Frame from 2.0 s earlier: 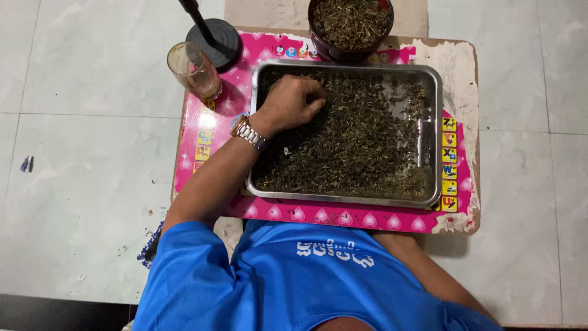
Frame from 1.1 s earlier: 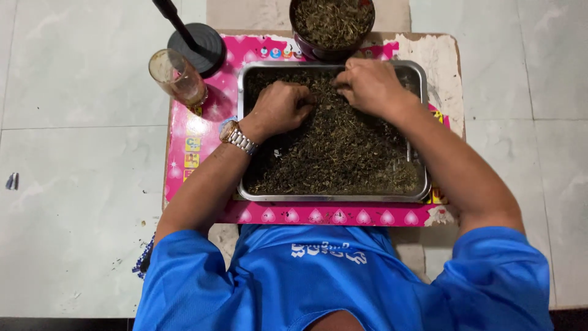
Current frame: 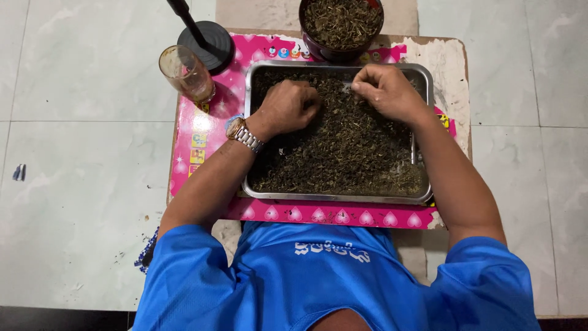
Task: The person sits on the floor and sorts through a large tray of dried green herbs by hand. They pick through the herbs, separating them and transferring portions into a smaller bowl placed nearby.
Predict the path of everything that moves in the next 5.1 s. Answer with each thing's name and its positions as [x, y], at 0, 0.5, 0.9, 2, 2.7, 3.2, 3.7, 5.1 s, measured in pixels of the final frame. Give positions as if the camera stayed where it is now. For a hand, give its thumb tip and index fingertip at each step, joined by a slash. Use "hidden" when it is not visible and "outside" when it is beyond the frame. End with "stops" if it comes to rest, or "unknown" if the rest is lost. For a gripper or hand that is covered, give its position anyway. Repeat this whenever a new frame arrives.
left hand: [315, 108]/[315, 105] [311, 109]/[312, 102] [315, 109]/[314, 104] [321, 114]/[313, 102] [327, 108]/[324, 106] [327, 102]/[327, 96] [328, 98]/[328, 92] [323, 110]/[326, 102]
right hand: [355, 89]/[355, 89] [325, 107]/[323, 98] [332, 108]/[334, 105] [346, 117]/[353, 100] [342, 98]/[336, 91] [364, 83]/[351, 73] [363, 92]/[351, 71] [349, 105]/[345, 100]

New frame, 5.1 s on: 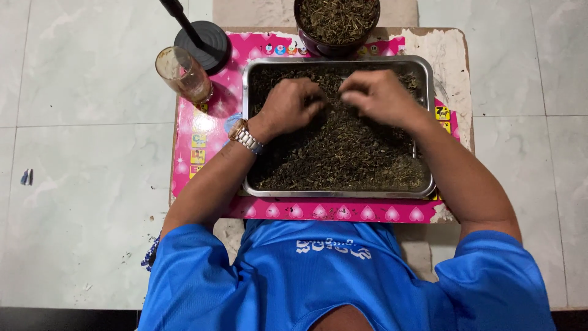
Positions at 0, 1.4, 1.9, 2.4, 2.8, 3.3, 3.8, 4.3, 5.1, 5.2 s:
left hand: [320, 106]/[323, 97] [315, 88]/[315, 84] [310, 91]/[313, 88] [303, 96]/[308, 93] [303, 97]/[308, 94] [308, 103]/[309, 99] [304, 89]/[309, 86] [303, 96]/[308, 89] stops
right hand: [346, 100]/[342, 95] [345, 64]/[342, 65] [355, 52]/[348, 41] [332, 97]/[328, 95] [319, 101]/[326, 103] [333, 102]/[336, 101] [336, 90]/[330, 81] [339, 97]/[340, 91] [342, 31]/[343, 33] [343, 9]/[342, 8]

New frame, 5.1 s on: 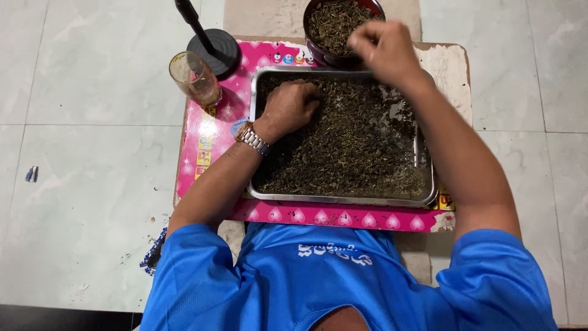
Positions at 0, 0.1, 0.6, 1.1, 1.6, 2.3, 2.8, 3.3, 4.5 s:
left hand: [314, 103]/[316, 97] [314, 103]/[317, 97] [306, 96]/[304, 88] [307, 104]/[307, 95] stops
right hand: [351, 44]/[351, 45] [352, 22]/[351, 22] [337, 94]/[335, 81] [331, 99]/[333, 92] [346, 99]/[346, 97] [339, 96]/[335, 87] [341, 94]/[346, 97] [346, 92]/[349, 95] [324, 93]/[330, 89]

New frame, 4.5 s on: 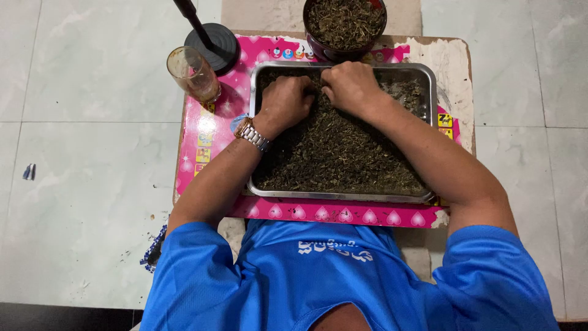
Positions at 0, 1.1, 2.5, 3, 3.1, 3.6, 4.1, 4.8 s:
left hand: [308, 97]/[308, 92] [309, 98]/[309, 93] [311, 88]/[312, 89] [312, 91]/[313, 89] [312, 92]/[314, 89] [311, 94]/[315, 90] [311, 93]/[312, 93] [310, 84]/[311, 83]
right hand: [324, 90]/[330, 85] [340, 91]/[335, 87] [344, 78]/[340, 78] [344, 98]/[341, 93] [345, 107]/[345, 101] [340, 104]/[338, 102] [343, 74]/[335, 65] [333, 87]/[329, 81]

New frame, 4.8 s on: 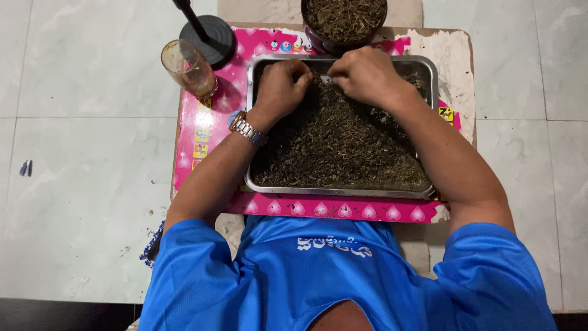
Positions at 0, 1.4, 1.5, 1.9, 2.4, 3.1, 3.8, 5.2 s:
left hand: [310, 77]/[311, 76] [312, 79]/[314, 77] [320, 90]/[321, 89] [317, 115]/[320, 113] [323, 110]/[325, 97] [323, 101]/[323, 98] [327, 96]/[327, 93] [316, 101]/[314, 97]
right hand: [333, 80]/[329, 74] [339, 82]/[333, 75] [342, 77]/[336, 72] [355, 82]/[349, 70] [357, 103]/[355, 96] [336, 99]/[332, 92] [341, 93]/[339, 95] [351, 89]/[355, 84]

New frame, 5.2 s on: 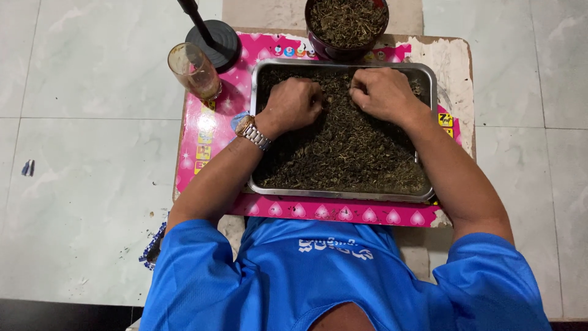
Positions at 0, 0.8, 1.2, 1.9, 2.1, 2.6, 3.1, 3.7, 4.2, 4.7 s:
left hand: [317, 105]/[316, 101] [318, 106]/[318, 97] [317, 86]/[320, 87] [317, 95]/[315, 93] [315, 94]/[315, 92] [317, 92]/[314, 89] [324, 117]/[320, 106] [301, 124]/[310, 106] [323, 163]/[331, 147] [315, 143]/[318, 130]
right hand: [352, 93]/[356, 89] [330, 109]/[329, 107] [361, 92]/[352, 90] [349, 87]/[345, 88] [345, 92]/[347, 92] [359, 12]/[368, 23] [372, 129]/[377, 109] [371, 100]/[358, 78] [366, 137]/[358, 118] [365, 120]/[362, 107]

